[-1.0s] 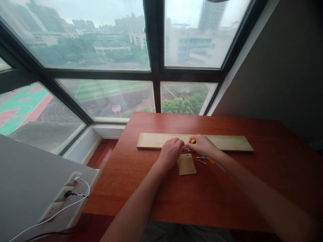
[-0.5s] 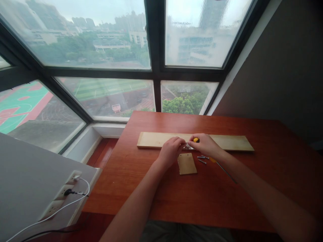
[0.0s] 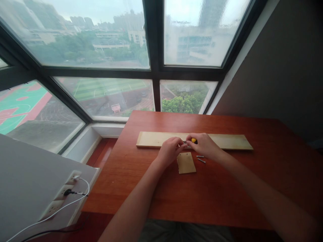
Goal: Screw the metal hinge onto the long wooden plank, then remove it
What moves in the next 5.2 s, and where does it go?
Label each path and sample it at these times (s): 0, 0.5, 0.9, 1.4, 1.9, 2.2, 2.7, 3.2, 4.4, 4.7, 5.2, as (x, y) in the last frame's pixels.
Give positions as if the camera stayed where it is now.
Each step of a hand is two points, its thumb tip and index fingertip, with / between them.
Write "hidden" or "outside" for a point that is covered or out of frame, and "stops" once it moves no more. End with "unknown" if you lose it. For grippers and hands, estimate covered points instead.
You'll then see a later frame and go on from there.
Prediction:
long wooden plank: (194, 141) (194, 141) (194, 141) (194, 141) (194, 141) (194, 141) (193, 140) (184, 134) (148, 130) stops
yellow and black screwdriver: (207, 155) (207, 156) (214, 157) (216, 158) (212, 164) (218, 167) (242, 168) (209, 142) (212, 144) stops
metal hinge: (186, 145) (186, 144) (189, 143) (194, 151) (195, 151) (194, 151) (194, 151) (194, 151) hidden hidden hidden
small square wooden board: (186, 163) (186, 163) (186, 163) (186, 163) (186, 163) (186, 163) (186, 163) (186, 163) (183, 161) (182, 161) (170, 154)
left hand: (185, 146)/(181, 148) (183, 146)/(182, 150) (179, 142)/(178, 145) (185, 147)/(184, 149) (192, 155)/(192, 156) (190, 151)/(189, 152) (181, 149)/(183, 140) (172, 140)/(173, 134) (202, 165)/(197, 149) (208, 161)/(204, 156) (191, 151)/(189, 151)
right hand: (188, 142)/(187, 145) (190, 143)/(190, 145) (192, 143)/(192, 145) (198, 146)/(197, 148) (197, 154)/(196, 157) (204, 158)/(205, 161) (227, 136)/(225, 132) (222, 140)/(217, 141) (214, 147)/(210, 147) stops

